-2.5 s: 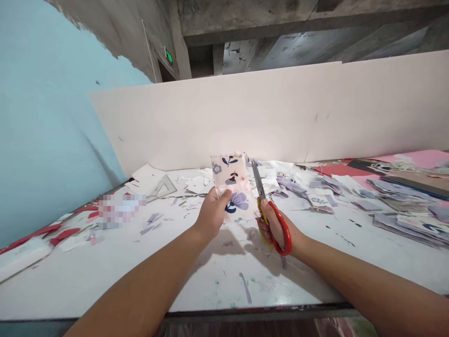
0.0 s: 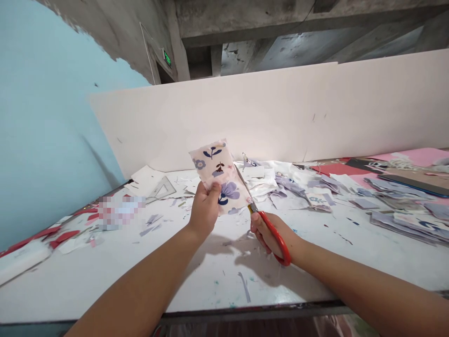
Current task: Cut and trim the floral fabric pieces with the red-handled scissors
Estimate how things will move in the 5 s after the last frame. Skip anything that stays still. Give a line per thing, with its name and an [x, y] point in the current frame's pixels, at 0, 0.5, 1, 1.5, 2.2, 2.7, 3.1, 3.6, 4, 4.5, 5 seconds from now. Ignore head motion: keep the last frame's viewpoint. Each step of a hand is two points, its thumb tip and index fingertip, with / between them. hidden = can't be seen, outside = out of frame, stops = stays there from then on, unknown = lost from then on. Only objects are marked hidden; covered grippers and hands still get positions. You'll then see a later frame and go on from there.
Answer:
red-handled scissors: [257, 213] [257, 213] [260, 212] [259, 212] [258, 211] [260, 211] [261, 211] [263, 210] stops
floral fabric piece: [219, 177] [218, 177] [225, 181] [225, 180] [224, 180] [223, 179] [227, 181] [230, 183] [232, 185] [229, 183] [227, 180]
left hand: [217, 181]/[217, 179] [219, 181]/[219, 177] [225, 183]/[227, 179] [225, 183]/[226, 180] [227, 184]/[226, 180] [226, 183]/[226, 178] [227, 184]/[229, 182] [229, 187]/[232, 185] [230, 188]/[233, 188] [230, 186]/[232, 184] [228, 185]/[230, 183]
right hand: [250, 210]/[256, 231] [253, 211]/[258, 230] [253, 209]/[259, 228] [249, 208]/[261, 228] [251, 209]/[256, 228] [257, 210]/[258, 228] [255, 210]/[256, 227] [254, 205]/[261, 225] [252, 208]/[263, 227] [258, 199]/[261, 219] [257, 208]/[255, 220]

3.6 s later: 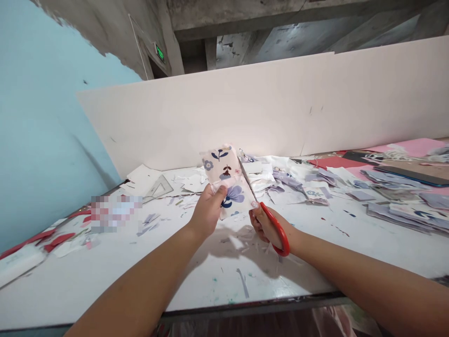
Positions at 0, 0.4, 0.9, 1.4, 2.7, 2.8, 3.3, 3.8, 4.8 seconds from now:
red-handled scissors: [260, 206] [262, 206] [262, 200] [261, 203] [283, 185] [284, 185] [281, 186] [283, 186] [278, 191]
floral fabric piece: [226, 180] [228, 181] [225, 180] [223, 177] [236, 187] [236, 187] [228, 181] [242, 195] [242, 193]
left hand: [225, 184]/[229, 182] [226, 185]/[229, 185] [226, 182]/[228, 181] [223, 182]/[226, 179] [234, 190]/[234, 194] [234, 190]/[233, 194] [229, 186]/[230, 185] [237, 195]/[239, 196] [240, 203]/[238, 191]
right hand: [251, 202]/[258, 221] [248, 204]/[260, 223] [254, 195]/[258, 215] [254, 204]/[253, 216] [258, 196]/[264, 190] [259, 196]/[264, 189] [260, 194]/[268, 196] [258, 197]/[264, 191] [259, 200]/[265, 202]

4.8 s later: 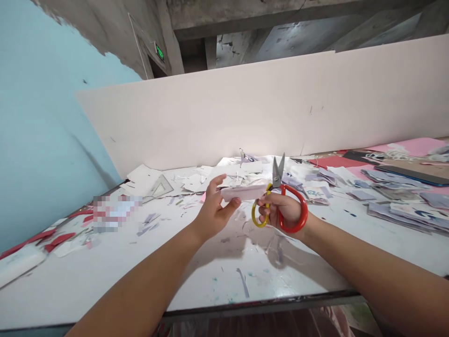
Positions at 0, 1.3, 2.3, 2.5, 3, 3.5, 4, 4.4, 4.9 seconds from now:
red-handled scissors: [279, 191] [259, 196] [262, 197] [262, 196] [262, 197] [262, 197] [263, 196] [269, 192] [272, 190]
floral fabric piece: [242, 193] [222, 189] [226, 184] [226, 185] [227, 189] [227, 191] [224, 188] [239, 200] [242, 200]
left hand: [240, 202]/[238, 191] [212, 177]/[212, 174] [219, 180]/[215, 174] [221, 181]/[216, 171] [220, 182]/[217, 172] [221, 182]/[221, 173] [219, 181]/[218, 174] [237, 195]/[235, 188] [243, 202]/[237, 188]
right hand: [259, 200]/[265, 202] [253, 207]/[263, 198] [263, 205]/[264, 203] [263, 204]/[265, 201] [262, 203]/[265, 202] [264, 203]/[268, 206] [259, 202]/[268, 209] [252, 199]/[257, 205] [252, 203]/[260, 201]

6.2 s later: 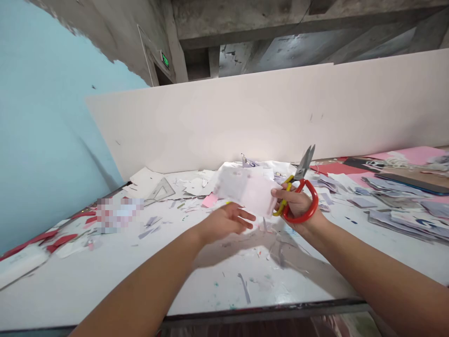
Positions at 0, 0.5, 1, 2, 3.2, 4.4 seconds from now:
red-handled scissors: [297, 185] [282, 190] [270, 198] [257, 207] stops
floral fabric piece: [257, 196] [243, 196] [227, 185] [213, 176] [216, 177] [219, 180]
left hand: [248, 226]/[251, 213] [239, 201]/[239, 201] [233, 195]/[231, 191] [224, 187]/[219, 183] [224, 188]/[219, 183] [228, 191]/[226, 189]
right hand: [271, 191]/[283, 188] [257, 201]/[269, 201] [254, 206]/[263, 210] [249, 219]/[258, 224] [250, 214]/[262, 224] [250, 211]/[263, 227]

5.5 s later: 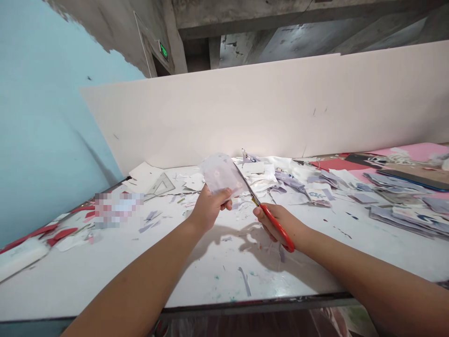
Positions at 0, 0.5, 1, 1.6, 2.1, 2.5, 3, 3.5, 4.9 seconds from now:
red-handled scissors: [260, 205] [261, 205] [261, 206] [262, 206] [263, 206] [263, 206] [253, 198] [259, 192] [275, 183]
floral fabric piece: [224, 177] [227, 178] [226, 178] [228, 178] [228, 178] [229, 177] [221, 176] [221, 179] [248, 213]
left hand: [234, 189]/[231, 186] [236, 190]/[237, 188] [237, 191]/[236, 190] [238, 192]/[238, 191] [240, 194]/[241, 191] [240, 193]/[241, 193] [231, 188]/[233, 189] [229, 189]/[231, 189] [243, 201]/[240, 198]
right hand: [251, 207]/[263, 222] [258, 205]/[258, 224] [255, 205]/[265, 223] [259, 204]/[256, 221] [259, 203]/[255, 220] [258, 204]/[258, 222] [245, 196]/[255, 215] [249, 194]/[258, 206] [253, 193]/[264, 194]

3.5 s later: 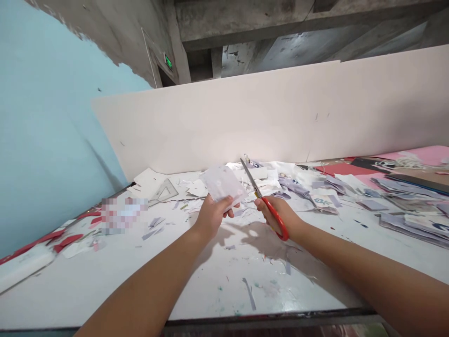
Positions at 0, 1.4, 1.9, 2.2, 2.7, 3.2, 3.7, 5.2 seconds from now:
red-handled scissors: [262, 198] [279, 190] [277, 194] [275, 194] [275, 194] [271, 188] [265, 192] [262, 204]
floral fabric piece: [224, 186] [252, 220] [250, 217] [246, 216] [242, 205] [240, 199] [232, 190] [232, 187]
left hand: [232, 196]/[233, 196] [246, 208]/[243, 205] [236, 206]/[241, 206] [230, 200]/[234, 200] [244, 206]/[239, 198] [242, 200]/[238, 194] [233, 191]/[229, 184] [233, 191]/[228, 185]
right hand: [252, 201]/[262, 213] [256, 200]/[268, 201] [262, 205]/[268, 200] [257, 204]/[267, 202] [256, 202]/[264, 201] [258, 197]/[259, 198] [256, 206]/[261, 200] [252, 219]/[255, 210]

